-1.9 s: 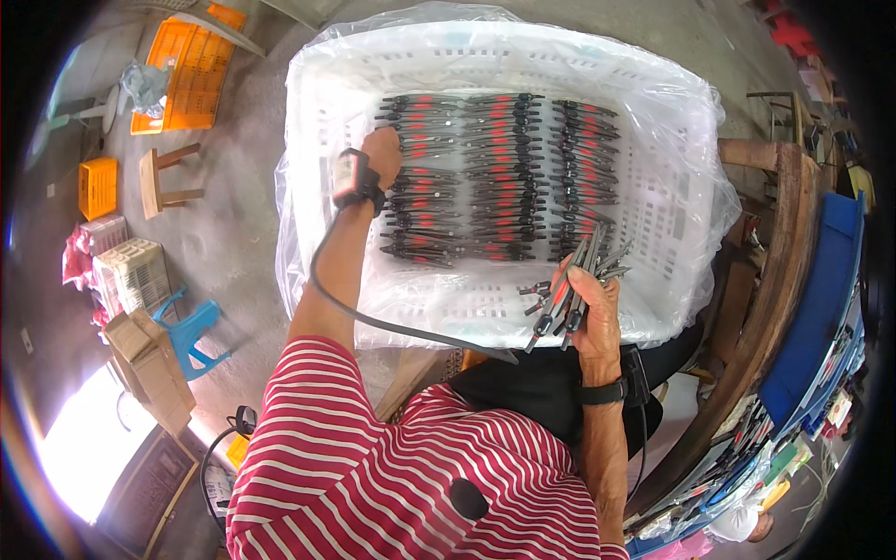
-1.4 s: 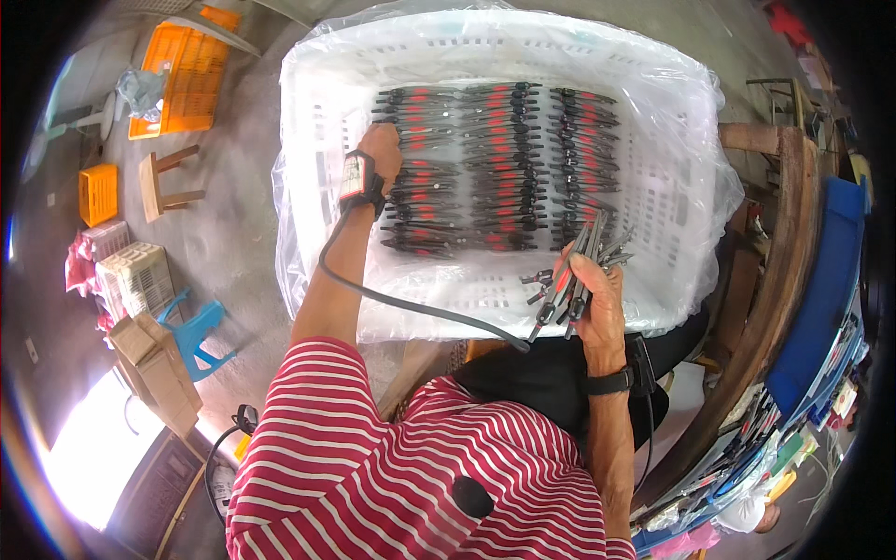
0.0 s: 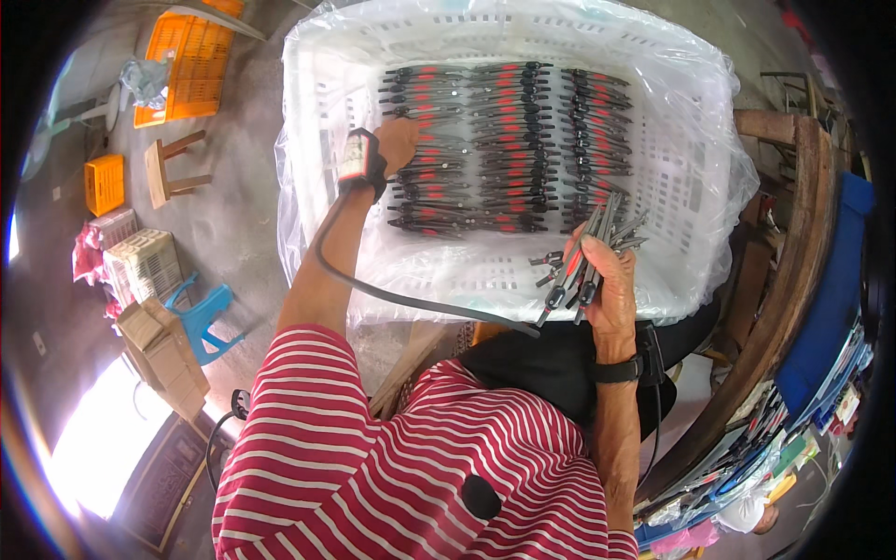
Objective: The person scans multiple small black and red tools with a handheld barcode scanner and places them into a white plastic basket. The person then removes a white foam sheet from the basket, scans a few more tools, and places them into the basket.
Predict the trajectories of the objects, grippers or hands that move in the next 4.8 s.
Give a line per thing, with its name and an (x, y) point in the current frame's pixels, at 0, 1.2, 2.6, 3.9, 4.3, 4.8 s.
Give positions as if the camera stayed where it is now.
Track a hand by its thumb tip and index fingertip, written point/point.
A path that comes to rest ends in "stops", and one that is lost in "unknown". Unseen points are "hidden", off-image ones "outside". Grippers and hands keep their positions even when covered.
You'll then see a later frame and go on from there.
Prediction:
left hand: (408, 143)/(409, 140) (397, 152)/(396, 146) (420, 149)/(423, 143) (426, 156)/(426, 156) (452, 162)/(455, 157) (460, 165)/(464, 152)
right hand: (588, 239)/(578, 233) (585, 238)/(582, 231) (584, 240)/(584, 232) (587, 240)/(583, 232) (586, 241)/(583, 231) (559, 242)/(558, 231)

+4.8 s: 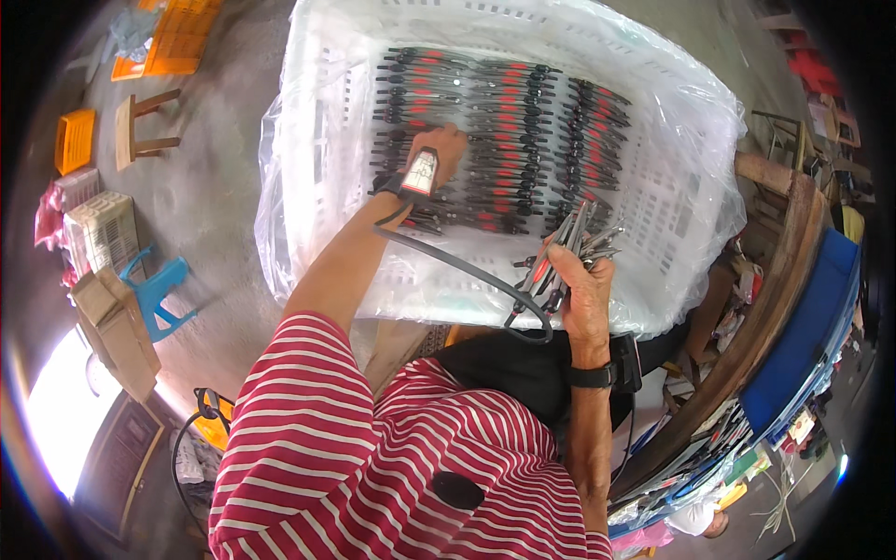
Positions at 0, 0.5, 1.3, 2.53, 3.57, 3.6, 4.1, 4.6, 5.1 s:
left hand: (446, 156)/(453, 144) (447, 161)/(460, 145) (400, 148)/(403, 148) (400, 151)/(396, 146) (418, 168)/(423, 161) (419, 167)/(424, 159) (425, 161)/(426, 154) (387, 160)/(385, 150) (388, 163)/(386, 157)

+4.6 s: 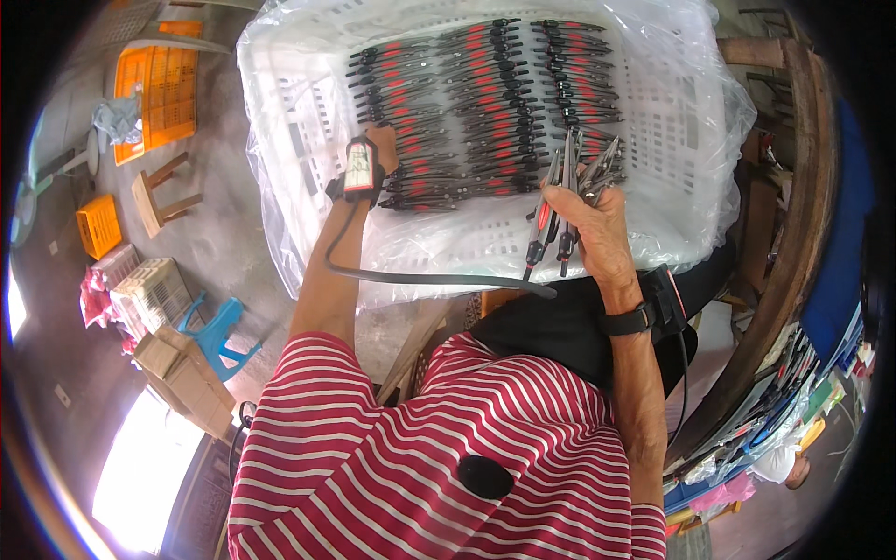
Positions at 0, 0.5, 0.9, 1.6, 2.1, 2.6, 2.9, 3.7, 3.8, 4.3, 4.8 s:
bunch of black and red compasses: (570, 196) (570, 194) (570, 197) (569, 199) (569, 199) (570, 198) (571, 199) (582, 204) (586, 195) (587, 197) (594, 210)
pair of black and red compasses: hidden hidden hidden hidden hidden hidden hidden (447, 163) (485, 128) (580, 154) (607, 172)
left hand: (387, 156)/(383, 147) (389, 159)/(386, 154) (393, 171)/(393, 169) (409, 193)/(412, 180) (416, 200)/(413, 189) (424, 199)/(421, 195) (429, 199)/(423, 198) (439, 167)/(443, 165) (458, 155)/(470, 150) (557, 196)/(562, 185) (570, 215)/(556, 194)
right hand: (549, 187)/(546, 190) (549, 188)/(547, 193) (551, 186)/(552, 195) (550, 190)/(547, 195) (549, 194)/(545, 187) (548, 190)/(544, 198) (550, 190)/(547, 191) (585, 181)/(570, 172) (588, 175)/(576, 164) (579, 175)/(581, 164) (586, 190)/(587, 154)

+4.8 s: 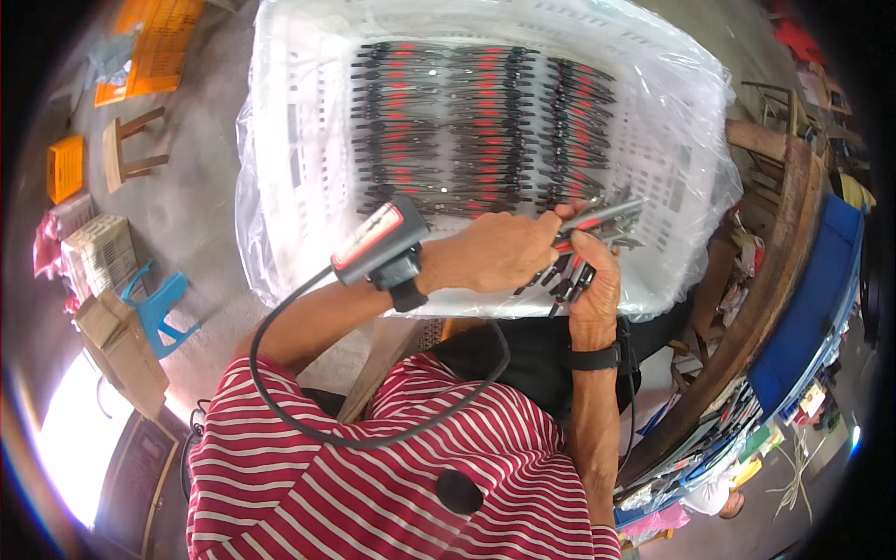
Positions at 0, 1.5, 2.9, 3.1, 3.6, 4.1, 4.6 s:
left hand: (551, 255)/(540, 232) (377, 197)/(374, 194) (387, 187)/(386, 189) (394, 192)/(395, 191) (389, 202)/(388, 202) (380, 199)/(380, 199) (397, 196)/(406, 183)

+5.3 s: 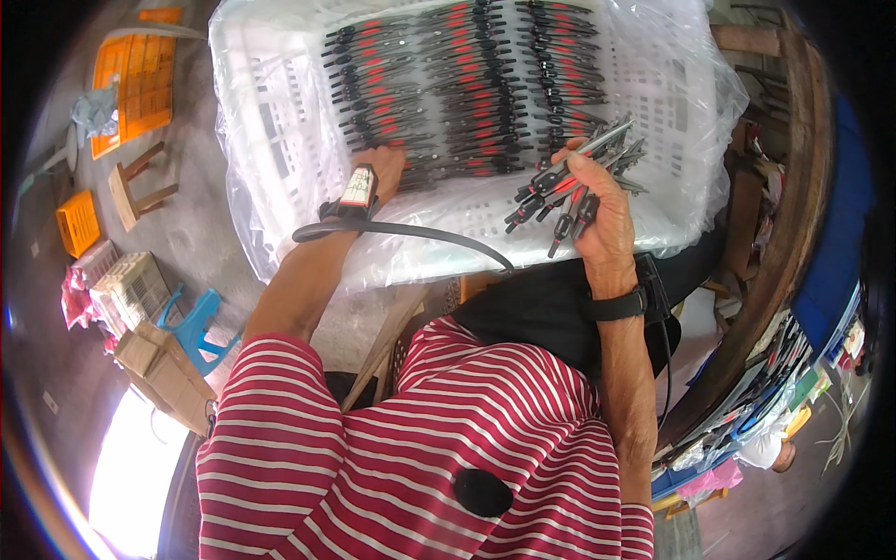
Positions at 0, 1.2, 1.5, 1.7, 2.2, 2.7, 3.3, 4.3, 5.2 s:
left hand: (389, 168)/(389, 168) (394, 184)/(397, 185) (399, 190)/(399, 191) (401, 188)/(402, 190) (390, 182)/(387, 183) (387, 184)/(383, 182) (371, 176)/(366, 172) (373, 186)/(366, 176) (377, 186)/(369, 175)

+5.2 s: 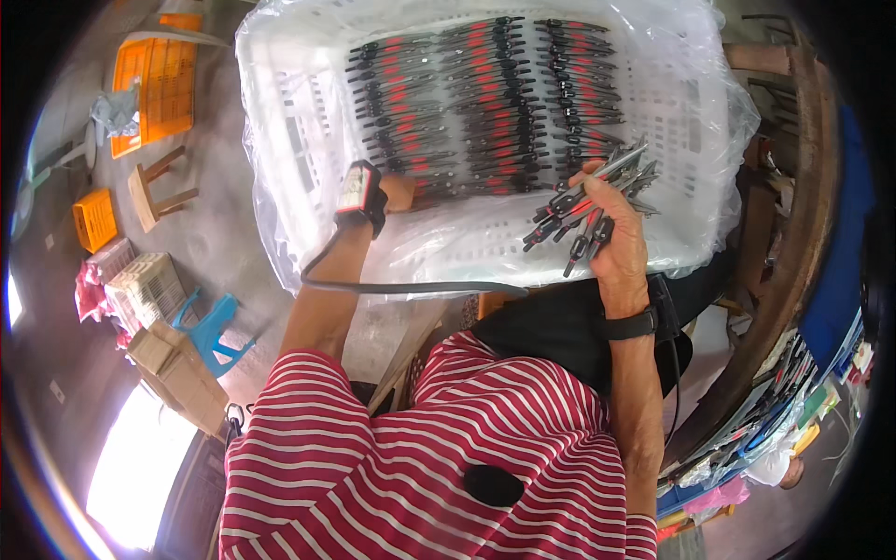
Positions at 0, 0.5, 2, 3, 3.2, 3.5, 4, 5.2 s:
left hand: (399, 201)/(390, 190) (417, 207)/(413, 194) (394, 188)/(396, 183) (393, 182)/(394, 180) (389, 184)/(389, 182) (404, 189)/(404, 188) (417, 198)/(413, 196) (407, 174)/(406, 176)

